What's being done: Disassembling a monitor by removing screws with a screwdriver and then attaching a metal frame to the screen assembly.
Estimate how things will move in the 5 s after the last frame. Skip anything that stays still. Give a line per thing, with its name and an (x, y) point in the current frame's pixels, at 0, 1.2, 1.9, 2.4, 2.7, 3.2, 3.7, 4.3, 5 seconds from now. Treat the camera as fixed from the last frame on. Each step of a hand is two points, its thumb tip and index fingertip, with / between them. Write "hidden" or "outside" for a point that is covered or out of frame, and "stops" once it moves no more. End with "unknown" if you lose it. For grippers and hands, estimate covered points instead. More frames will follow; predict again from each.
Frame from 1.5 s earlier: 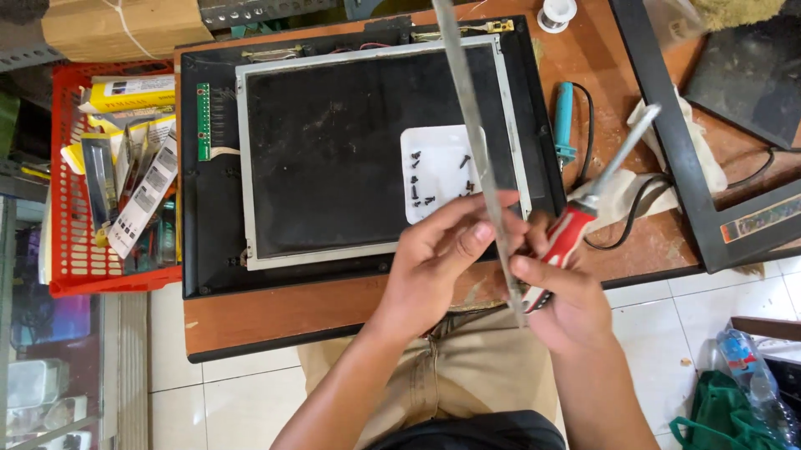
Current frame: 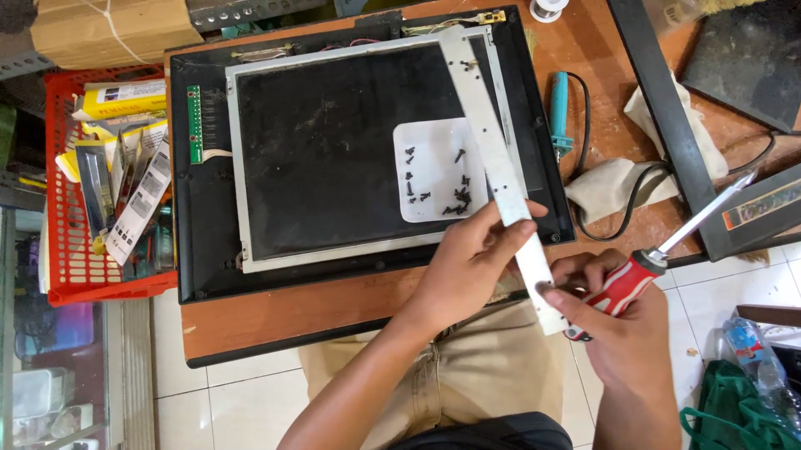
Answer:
perforated metal bracket strip: (499, 175) (522, 158) (530, 147) (523, 127) (516, 128) (518, 123) (523, 120) (524, 130) (524, 130)
screwdriver with red and white flag handle: (641, 269) (605, 221) (620, 249) (595, 210) (572, 211) (607, 203) (605, 199) (649, 188) (620, 146)
left hand: (527, 226)/(542, 215) (489, 131)/(497, 151) (478, 40)/(491, 16) (478, 32)/(478, 37) (475, 33)/(476, 38) (476, 35)/(472, 38) (478, 32)/(476, 31) (471, 29)/(477, 27) outside
right hand: (552, 300)/(594, 294) (549, 235)/(561, 224) (564, 237)/(591, 256) (549, 204)/(576, 217) (563, 221)/(546, 198) (557, 205)/(589, 217) (553, 197)/(586, 211) (608, 189)/(611, 188) (612, 164)/(639, 149)

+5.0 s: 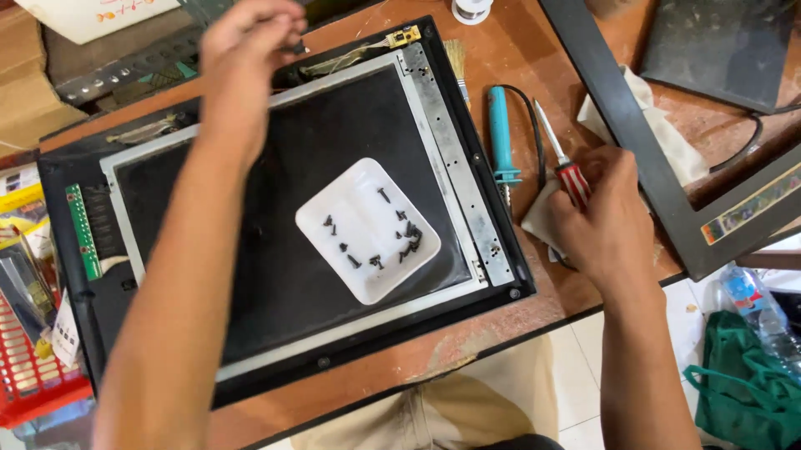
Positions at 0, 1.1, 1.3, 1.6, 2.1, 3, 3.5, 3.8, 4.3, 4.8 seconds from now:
perforated metal bracket strip: hidden hidden hidden hidden (518, 207) (511, 219) (514, 204) (511, 199) (559, 157) (187, 353)
black monitor back casing: (290, 215) (302, 204) (299, 202) (289, 199) (295, 200) (295, 218) (296, 214) (301, 214) (299, 217) (273, 235)
left hand: (290, 25)/(299, 12) (131, 378)/(118, 362) (122, 372)/(119, 348) (113, 363)/(116, 347) (116, 380)/(115, 359) (114, 398)/(118, 374) (114, 396)/(112, 376) (115, 397)/(96, 385) (115, 403)/(126, 386) outside/(222, 406)
right hand: (564, 193)/(593, 170) (518, 272)/(533, 238) (536, 267)/(538, 230) (525, 274)/(534, 231) (553, 249)/(557, 227) (567, 283)/(572, 297) (532, 261)/(552, 234) (554, 252)/(551, 246) (634, 264)/(643, 244) outside

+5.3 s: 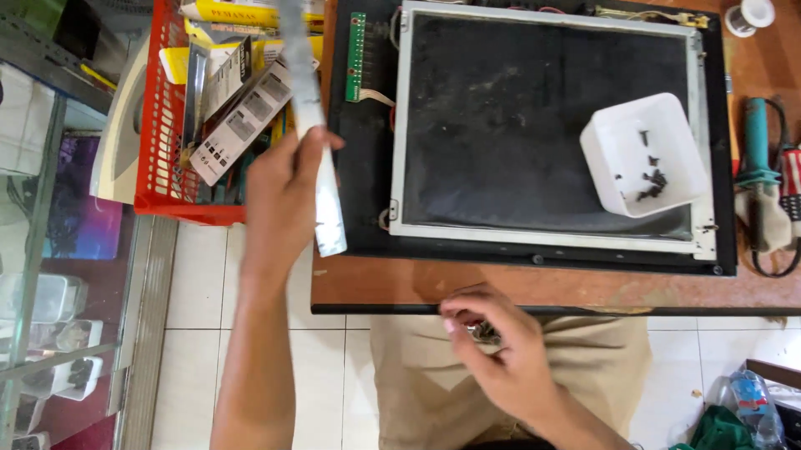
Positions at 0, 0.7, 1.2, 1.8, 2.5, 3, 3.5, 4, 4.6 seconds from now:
perforated metal bracket strip: (310, 119) (371, 105) (371, 107) (349, 139) (404, 141) (347, 117) (373, 106) stops
LCD panel with silver rim: (546, 125) (546, 121) (548, 119) (542, 122) (542, 122) (542, 122) (533, 117) stops
left hand: (316, 133)/(342, 149) (364, 130)/(362, 113) (368, 139)/(366, 122) (292, 185)/(260, 177) (351, 160)/(349, 151) (350, 126)/(347, 110) (377, 129)/(366, 114) (375, 138)/(375, 116) (365, 157)/(380, 121)
right hand: (448, 323)/(443, 308) (454, 238)/(453, 239) (446, 237)/(446, 233) (504, 180)/(529, 137) (481, 224)/(490, 213) (400, 276)/(401, 243) (411, 236)/(398, 198) (410, 232)/(404, 215) (410, 245)/(369, 157)

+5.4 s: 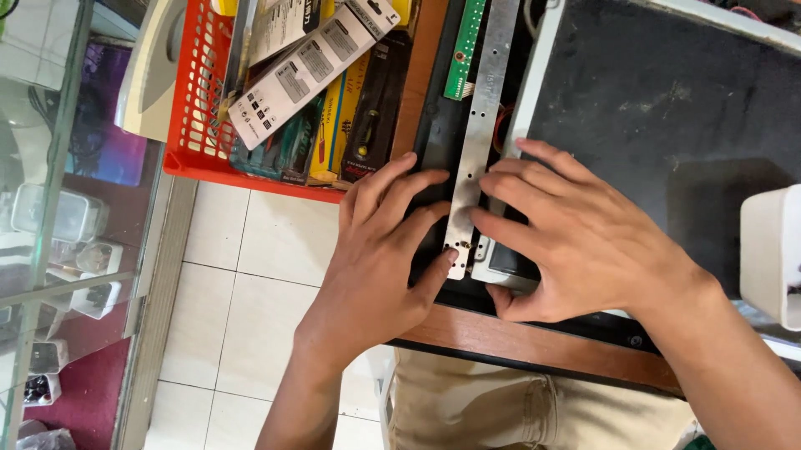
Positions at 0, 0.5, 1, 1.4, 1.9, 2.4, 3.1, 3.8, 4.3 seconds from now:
perforated metal bracket strip: (479, 125) (481, 124) (480, 123) (474, 127) (481, 122) (486, 119) (500, 124) (485, 126) (481, 127)
LCD panel with silver rim: (686, 156) (682, 157) (691, 151) (699, 150) (714, 150) (713, 147) (714, 149) (708, 151) (703, 147)
left hand: (452, 251)/(448, 217) (453, 247)/(451, 188) (450, 247)/(454, 192) (458, 255)/(462, 185) (469, 256)/(465, 184) (464, 253)/(470, 200) (476, 159)/(456, 165) (457, 160)/(441, 169) (458, 160)/(441, 170)
right hand: (492, 293)/(476, 217) (500, 301)/(474, 193) (493, 233)/(484, 203) (526, 224)/(495, 211) (541, 224)/(509, 212) (538, 225)/(513, 216) stops

